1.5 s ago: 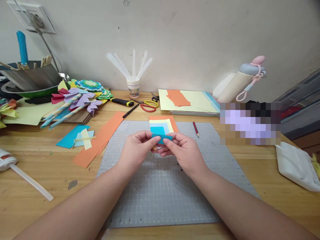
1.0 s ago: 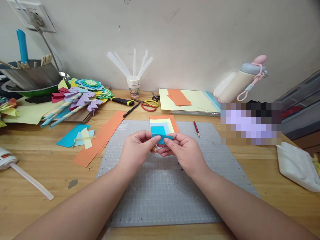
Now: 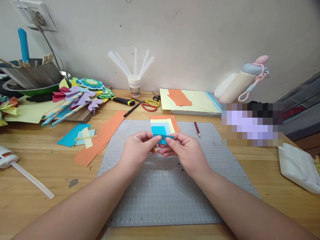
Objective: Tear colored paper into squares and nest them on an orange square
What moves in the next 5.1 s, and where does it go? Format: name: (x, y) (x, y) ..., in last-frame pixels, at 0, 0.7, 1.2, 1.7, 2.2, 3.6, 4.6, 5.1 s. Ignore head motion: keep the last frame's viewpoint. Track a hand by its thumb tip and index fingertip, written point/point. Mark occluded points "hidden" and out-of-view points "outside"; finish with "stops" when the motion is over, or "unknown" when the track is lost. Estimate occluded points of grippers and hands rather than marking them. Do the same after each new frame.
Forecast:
small blue paper square: (163, 139) (163, 139) (160, 148) (165, 143) (165, 143) (166, 137) (164, 135) (172, 137)
left hand: (166, 135)/(158, 142) (164, 134)/(159, 142) (166, 139)/(160, 146) (168, 146)/(158, 151) (164, 138)/(158, 144) (164, 139)/(158, 151) (164, 139)/(162, 129) (159, 146)/(171, 137)
right hand: (164, 137)/(163, 140) (164, 138)/(163, 140) (159, 148)/(164, 154) (166, 141)/(171, 150) (165, 141)/(170, 149) (167, 135)/(168, 146) (164, 136)/(167, 145) (168, 133)/(167, 139)

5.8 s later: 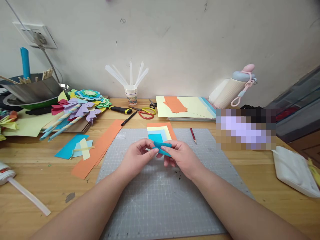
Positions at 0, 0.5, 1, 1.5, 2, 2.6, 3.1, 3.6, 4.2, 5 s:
small blue paper square: (162, 148) (160, 141) (159, 145) (160, 147) (160, 147) (160, 147) (160, 148) (162, 161) (161, 154) (160, 156)
left hand: (159, 149)/(155, 152) (159, 139)/(151, 137) (160, 145)/(154, 150) (161, 145)/(157, 151) (160, 145)/(156, 152) (161, 145)/(156, 152) (161, 145)/(156, 150) (166, 157)/(159, 159) (163, 150)/(157, 155) (163, 149)/(155, 155)
right hand: (160, 147)/(159, 151) (160, 143)/(158, 143) (159, 145)/(157, 148) (159, 146)/(159, 150) (160, 146)/(160, 150) (160, 146)/(160, 151) (159, 147)/(160, 151) (161, 157)/(167, 164) (162, 150)/(165, 158) (161, 151)/(163, 160)

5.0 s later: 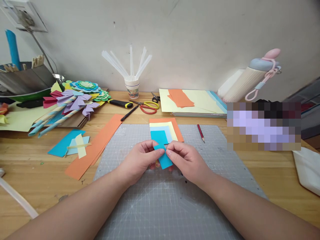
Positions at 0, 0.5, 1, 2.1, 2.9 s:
small blue paper square: (164, 157) (166, 152) (166, 152) (166, 151) (171, 148)
left hand: (168, 149)/(158, 155) (168, 151)/(157, 157) (167, 149)/(156, 151) (168, 149)/(158, 161) (169, 152)/(161, 163)
right hand: (166, 151)/(167, 161) (169, 148)/(172, 156) (167, 148)/(171, 156) (168, 146)/(172, 156) (174, 144)/(174, 155)

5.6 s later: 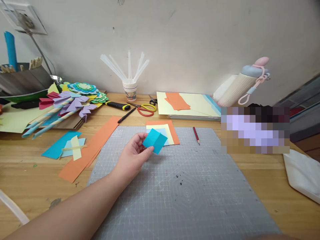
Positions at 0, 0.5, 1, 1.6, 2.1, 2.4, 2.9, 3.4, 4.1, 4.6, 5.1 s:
small blue paper square: (155, 141) (164, 157) (164, 172) (156, 182) (160, 164) (159, 172) (159, 174) stops
left hand: (155, 146)/(152, 139) (166, 161)/(161, 150) (153, 179)/(164, 166) (160, 172)/(158, 158) (157, 173)/(160, 162) (155, 173)/(157, 180) (158, 180)/(156, 190) (154, 181)/(151, 189) (153, 176)/(148, 182) (152, 176)/(152, 181) (143, 204)/(159, 186)

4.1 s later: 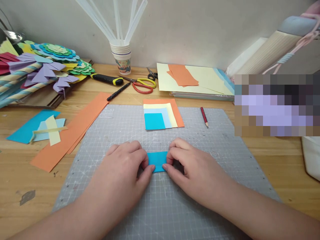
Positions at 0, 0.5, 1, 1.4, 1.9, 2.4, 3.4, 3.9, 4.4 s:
small blue paper square: (157, 162) (157, 162) (156, 162) (156, 162) (157, 162) (158, 162) (157, 162) (159, 167) (162, 166)
left hand: (150, 164)/(144, 172) (149, 164)/(148, 170) (137, 197)/(156, 175) (136, 199)/(157, 176) (138, 202)/(157, 175) (139, 198)/(158, 173) (136, 192)/(142, 190) (151, 175)/(154, 177) (157, 163)/(163, 167)
right hand: (168, 164)/(172, 169) (169, 164)/(171, 168) (169, 164)/(172, 169) (169, 164)/(170, 168) (167, 185)/(162, 183) (171, 188)/(160, 176) (177, 185)/(169, 184) (170, 170)/(169, 174) (179, 155)/(178, 155)

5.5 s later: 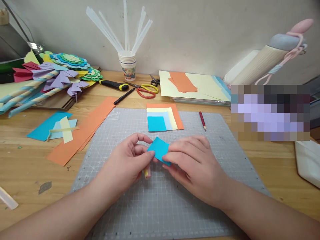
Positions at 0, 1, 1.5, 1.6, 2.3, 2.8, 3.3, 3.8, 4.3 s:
small blue paper square: (159, 150) (161, 161) stops
left hand: (158, 149)/(153, 145) (153, 192)/(160, 184) (153, 192)/(162, 182) (152, 193)/(161, 182) (151, 190)/(164, 178) (153, 191)/(164, 179) (153, 188)/(161, 182) (153, 190)/(163, 179) (153, 188)/(156, 190)
right hand: (169, 161)/(166, 164) (167, 165)/(171, 168) (170, 162)/(171, 165) (171, 162)/(171, 165) (172, 162)/(172, 165) (172, 161)/(171, 164) (173, 182)/(167, 181) (175, 171)/(173, 180) (173, 171)/(177, 186)

